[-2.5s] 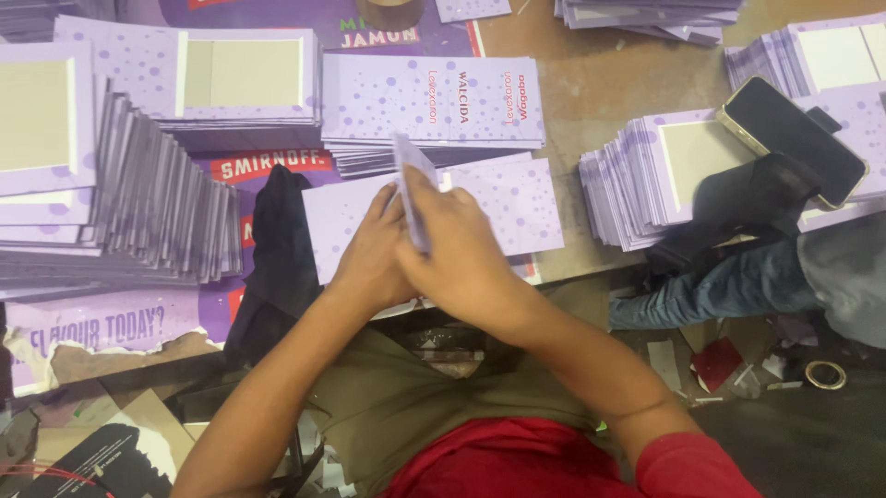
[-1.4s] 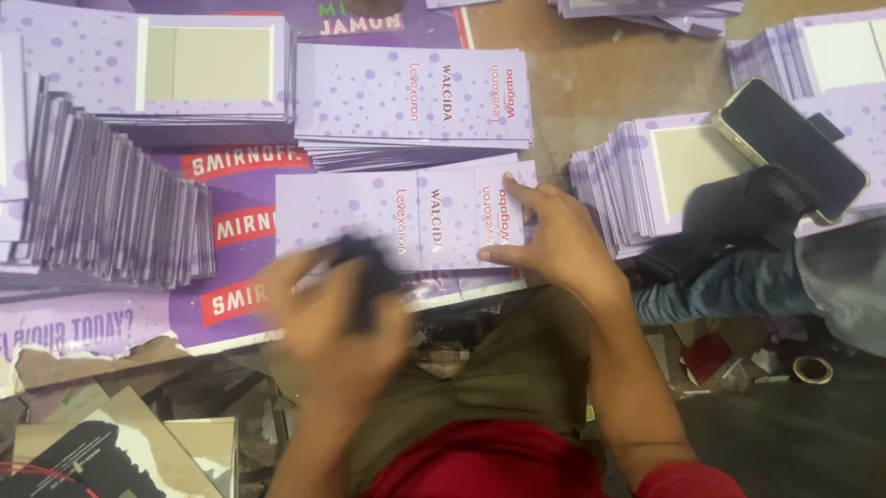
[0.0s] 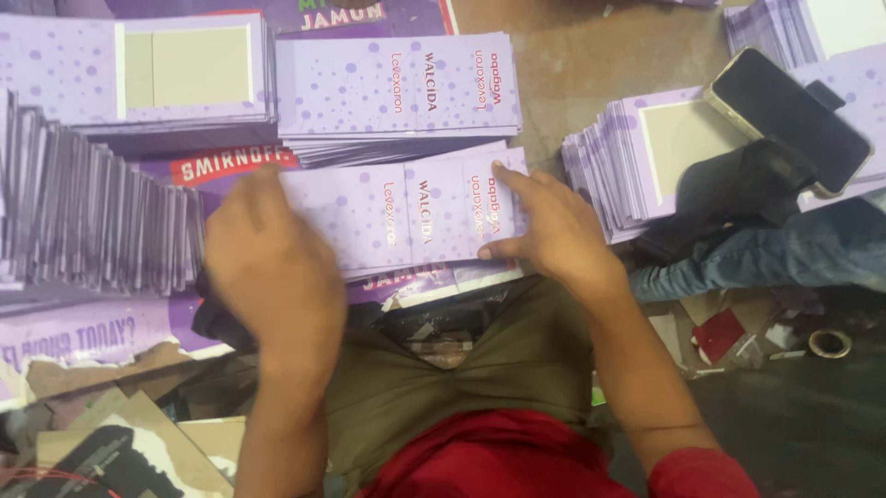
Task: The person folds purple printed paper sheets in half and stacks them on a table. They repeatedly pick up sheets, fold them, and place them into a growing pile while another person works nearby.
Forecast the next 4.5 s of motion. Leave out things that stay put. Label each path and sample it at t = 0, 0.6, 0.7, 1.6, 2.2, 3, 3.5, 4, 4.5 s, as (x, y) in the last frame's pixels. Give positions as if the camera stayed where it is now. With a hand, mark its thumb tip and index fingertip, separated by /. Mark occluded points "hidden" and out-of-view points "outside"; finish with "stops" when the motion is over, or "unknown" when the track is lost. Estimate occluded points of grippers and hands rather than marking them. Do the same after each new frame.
black cloth: (221, 315) (221, 315) (221, 315) (221, 315) (221, 315) (221, 315) (221, 315) (239, 272) (504, 177)
left hand: (308, 204)/(287, 159) (446, 159)/(435, 158) (455, 153)/(434, 156) (464, 170)/(432, 132) (378, 169)/(370, 160) (417, 255)/(405, 157) (346, 218)/(319, 181) (256, 284)/(187, 259) (536, 183)/(505, 128)
right hand: (485, 257)/(505, 159) (479, 168)/(489, 136) (478, 158)/(483, 126) (481, 153)/(500, 124) (480, 152)/(499, 114) (493, 142)/(509, 106) (489, 160)/(504, 121) (485, 166)/(497, 131) (513, 153)/(509, 137)

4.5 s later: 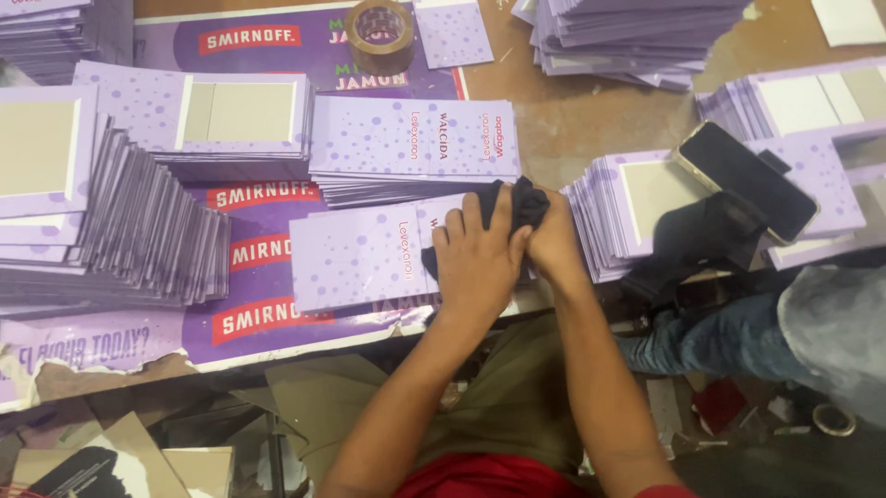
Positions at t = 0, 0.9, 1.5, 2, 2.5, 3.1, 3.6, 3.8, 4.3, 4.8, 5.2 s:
black cloth: (498, 219) (460, 226) (394, 317) (507, 232) (408, 232) (263, 300) (259, 285) stops
purple dotted printed sheet: (408, 252) (408, 249) (402, 238) (409, 236) (407, 232) (403, 236) (405, 219) (421, 228) (424, 198) (414, 134) (410, 141)
left hand: (526, 230)/(503, 184) (481, 222)/(461, 208) (388, 334)/(368, 304) (524, 227)/(501, 201) (427, 195)/(401, 186) (282, 247)/(252, 230) (316, 223)/(298, 208) (294, 230)/(297, 211) (322, 227)/(316, 195) (359, 157)/(344, 144) (393, 185)/(378, 170)
right hand: (510, 210)/(508, 197) (506, 205)/(507, 189) (545, 233)/(545, 236) (493, 294)/(512, 213) (485, 294)/(500, 215) (487, 299)/(498, 211) (505, 253)/(532, 179) (533, 224)/(537, 197) (523, 198)/(531, 157) (506, 124)/(513, 100) (494, 144)/(511, 112)

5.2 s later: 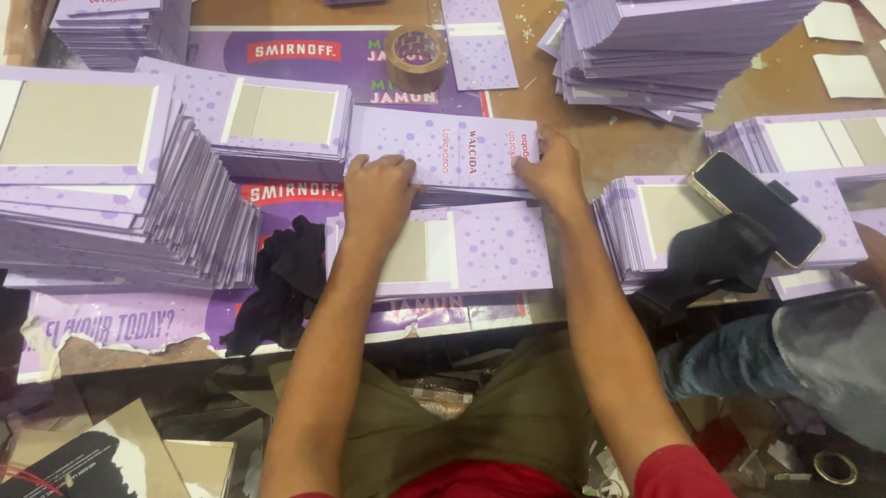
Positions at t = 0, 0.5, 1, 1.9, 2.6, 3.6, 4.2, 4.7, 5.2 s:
purple dotted printed sheet: (440, 250) (440, 250) (440, 250) (440, 250) (437, 236) (430, 226) (451, 241) (446, 238) (462, 247)
left hand: (424, 190)/(410, 175) (480, 199)/(522, 101) (489, 203)/(520, 114) (485, 233)/(486, 150) (464, 298)/(483, 227) (472, 293)/(479, 224) (464, 291)/(450, 208) (468, 294)/(449, 186) (452, 302)/(462, 266)
right hand: (518, 160)/(536, 131) (521, 162)/(524, 155) (518, 167)/(528, 165) (512, 183)/(536, 172) (511, 214)/(534, 202) (512, 248)/(537, 223) (474, 256)/(490, 230) (516, 265)/(511, 256) (541, 236)/(538, 216)

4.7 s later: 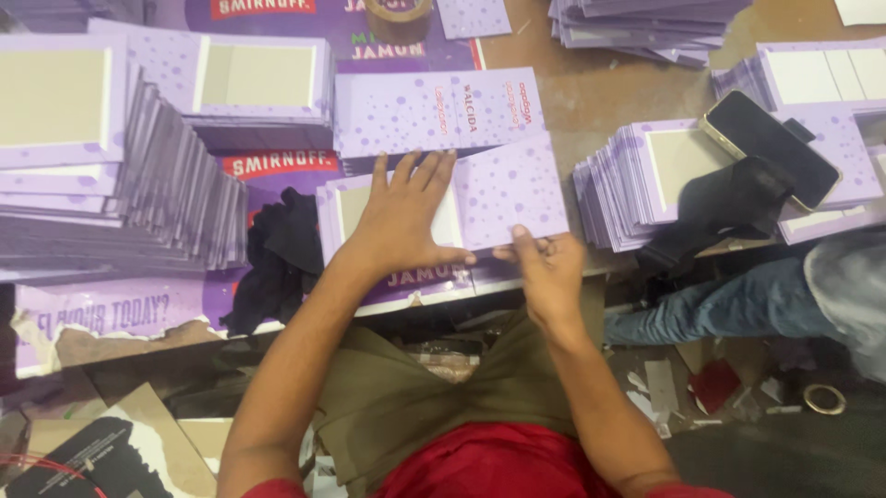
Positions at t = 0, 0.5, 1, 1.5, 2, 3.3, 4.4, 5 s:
black cloth: (277, 256) (277, 256) (277, 256) (277, 256) (277, 256) (277, 256) (522, 182) (298, 223)
purple dotted printed sheet: (454, 205) (454, 229) (435, 215) (441, 214) (445, 218) (438, 205) (441, 205) (436, 194)
left hand: (471, 262)/(443, 149) (456, 272)/(463, 233) (489, 252)/(474, 178) (490, 249)/(482, 182) (490, 249)/(483, 186) (447, 210)/(439, 173) (553, 181)/(545, 147) (299, 222)/(286, 204)
right hand: (519, 228)/(513, 219) (545, 196)/(539, 175) (505, 181)/(518, 133) (517, 220)/(536, 193) (508, 164)/(521, 160) (518, 223)/(530, 201) (541, 203)/(540, 204) (543, 194)/(540, 190)

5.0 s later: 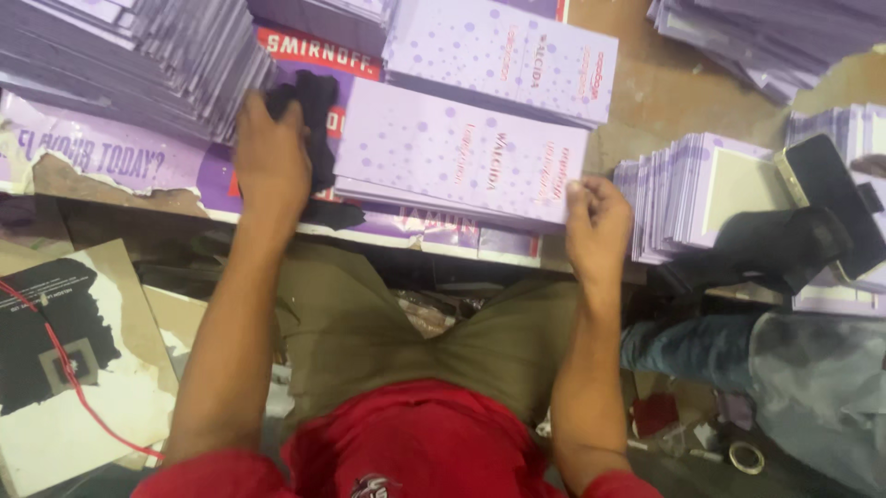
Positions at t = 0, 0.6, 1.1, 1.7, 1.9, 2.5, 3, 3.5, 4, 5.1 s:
black cloth: (307, 131) (294, 143) (294, 143) (294, 143) (306, 133) (523, 143) (573, 153) (367, 126) (323, 137) (310, 169)
purple dotted printed sheet: (461, 149) (496, 230) (521, 217) (449, 163) (452, 157) (462, 166) stops
smartphone with black strap mount: (835, 205) (835, 205) (835, 205) (835, 205) (835, 205) (835, 205) (835, 205) (835, 205) (853, 189) (578, 272)
left hand: (308, 132)/(300, 108) (326, 137)/(336, 125) (389, 232)/(418, 216) (288, 138)/(271, 121) (321, 170)/(282, 126) (500, 218)/(497, 155) (557, 183)/(544, 143) (356, 137)/(319, 115) (311, 145)/(315, 139) (301, 158)/(287, 156)
right hand: (573, 184)/(571, 179) (572, 188)/(568, 176) (627, 182)/(640, 167) (558, 177)/(566, 151) (543, 185)/(561, 146) (533, 218)/(546, 153) (537, 229)/(573, 168) (520, 234)/(578, 140) (809, 249)/outside unknown

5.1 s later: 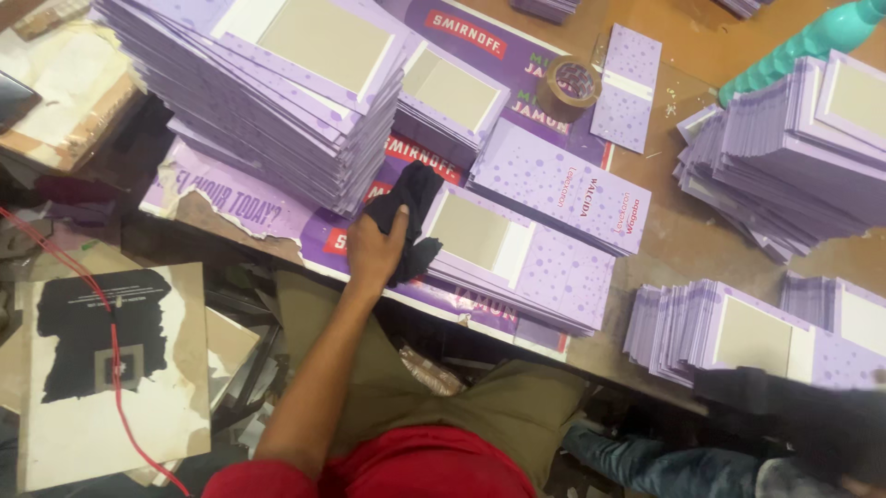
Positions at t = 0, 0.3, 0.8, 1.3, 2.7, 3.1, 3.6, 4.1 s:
purple dotted printed sheet: (518, 256) (518, 256) (518, 256) (518, 256) (518, 256) (518, 256) (523, 247) (568, 223)
smartphone with black strap mount: (616, 361) (549, 364) (287, 292) outside outside hidden hidden hidden
left hand: (404, 208)/(389, 203) (431, 325)/(438, 300) (304, 347)/(244, 319) outside outside (386, 261)/(377, 245) (461, 223)/(433, 196) (498, 182)/(489, 167)

